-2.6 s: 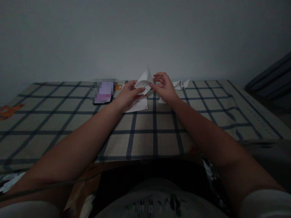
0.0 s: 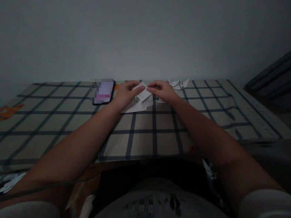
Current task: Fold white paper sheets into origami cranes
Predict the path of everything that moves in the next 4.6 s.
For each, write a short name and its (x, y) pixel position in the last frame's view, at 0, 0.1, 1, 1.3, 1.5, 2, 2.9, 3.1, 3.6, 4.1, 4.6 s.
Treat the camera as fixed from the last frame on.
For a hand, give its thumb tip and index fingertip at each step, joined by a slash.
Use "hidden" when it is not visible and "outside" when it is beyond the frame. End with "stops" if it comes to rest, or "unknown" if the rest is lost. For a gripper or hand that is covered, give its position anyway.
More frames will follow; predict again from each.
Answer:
partly folded white printed paper: (144, 94) (144, 94) (147, 93) (148, 96) (148, 98) (149, 102) (145, 96) (145, 94) (146, 93) (145, 95) (144, 96)
left hand: (146, 88)/(143, 87) (145, 87)/(142, 84) (142, 86)/(139, 91) (144, 88)/(138, 93) (145, 88)/(139, 94) (149, 94)/(146, 95) (141, 87)/(139, 89) (143, 88)/(142, 91) (143, 86)/(143, 91) (145, 91)/(143, 91) (144, 88)/(142, 91)
right hand: (146, 89)/(147, 88) (145, 89)/(148, 90) (147, 84)/(154, 88) (147, 83)/(154, 88) (147, 81)/(155, 89) (145, 86)/(153, 93) (143, 96)/(144, 94) (144, 90)/(147, 91) (146, 88)/(149, 87) (147, 90)/(148, 92) (146, 92)/(148, 94)

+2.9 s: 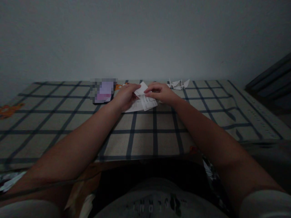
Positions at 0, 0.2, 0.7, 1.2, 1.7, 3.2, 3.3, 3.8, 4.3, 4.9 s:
partly folded white printed paper: (145, 96) (145, 94) (146, 93) (146, 94) (145, 96) (148, 88) (148, 88) (150, 87) (147, 87) (145, 90)
left hand: (141, 86)/(139, 89) (143, 87)/(143, 90) (143, 86)/(144, 91) (146, 90)/(144, 91) (145, 88)/(143, 91) (147, 91)/(143, 90) (148, 91)/(143, 91) (146, 84)/(145, 89) (147, 89)/(142, 89) (147, 91)/(145, 91)
right hand: (144, 96)/(144, 94) (145, 90)/(147, 91) (146, 88)/(150, 87) (147, 90)/(148, 92) (147, 92)/(149, 94) (146, 93)/(145, 88) (145, 93)/(145, 90) (146, 92)/(147, 89) (145, 91)/(149, 90) (145, 88)/(148, 89)

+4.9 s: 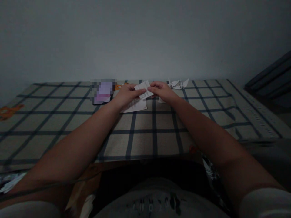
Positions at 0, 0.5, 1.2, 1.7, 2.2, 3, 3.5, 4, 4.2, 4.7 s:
left hand: (147, 91)/(144, 91) (147, 90)/(146, 92) (148, 90)/(145, 94) (148, 88)/(145, 94) (149, 90)/(145, 95) (146, 86)/(142, 91) (145, 86)/(141, 88) (143, 86)/(139, 86) (143, 86)/(138, 87) (142, 87)/(138, 89)
right hand: (145, 89)/(148, 89) (145, 88)/(149, 87) (146, 88)/(149, 90) (148, 82)/(153, 85) (145, 89)/(151, 91) (147, 88)/(149, 89) (146, 89)/(147, 88) (145, 89)/(146, 87) stops

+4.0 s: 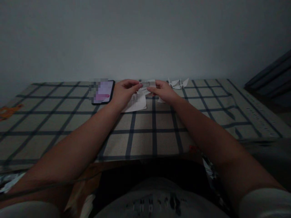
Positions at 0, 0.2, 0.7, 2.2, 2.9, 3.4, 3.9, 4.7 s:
partly folded white printed paper: (147, 87) (147, 87) (148, 88) (144, 94) (145, 97) (145, 95) (144, 94) (143, 94)
left hand: (143, 85)/(138, 86) (142, 85)/(138, 87) (142, 86)/(138, 88) (143, 88)/(140, 91) (147, 89)/(144, 91) (145, 89)/(143, 90) (143, 88)/(142, 88) (142, 90)/(141, 91)
right hand: (145, 89)/(145, 87) (145, 90)/(145, 88) (145, 91)/(145, 89) (146, 87)/(148, 91) (145, 90)/(150, 91) (146, 89)/(146, 85) (146, 89)/(146, 85) (147, 90)/(145, 87)

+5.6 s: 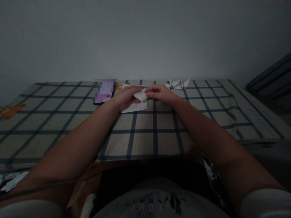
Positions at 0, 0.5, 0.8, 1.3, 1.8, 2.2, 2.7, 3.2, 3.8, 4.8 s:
partly folded white printed paper: (141, 94) (142, 93) (147, 91) (145, 93) (144, 96) (145, 94) (141, 92) (141, 92) (142, 93) (146, 93)
left hand: (143, 90)/(146, 88) (141, 81)/(145, 88) (146, 87)/(146, 85) (147, 90)/(145, 85) (145, 94)/(145, 88) (147, 94)/(146, 89) (143, 91)/(144, 87) (143, 90)/(145, 88) (145, 91)/(144, 88) (147, 94)/(146, 88)
right hand: (145, 96)/(144, 93) (144, 91)/(145, 93) (146, 86)/(152, 94) (147, 90)/(147, 92) (146, 91)/(147, 93) (147, 88)/(148, 90) (145, 87)/(144, 87) (146, 89)/(144, 87) (145, 92)/(144, 88) (145, 90)/(146, 91)

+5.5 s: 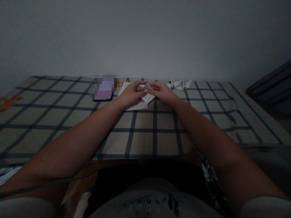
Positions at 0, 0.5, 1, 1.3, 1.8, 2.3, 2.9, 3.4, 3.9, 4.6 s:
left hand: (148, 95)/(148, 85) (148, 94)/(147, 85) (147, 94)/(146, 83) (146, 94)/(146, 83) (145, 94)/(146, 82) (145, 95)/(147, 82) (149, 95)/(149, 84) (148, 96)/(148, 86) (146, 87)/(147, 88) (149, 87)/(146, 89)

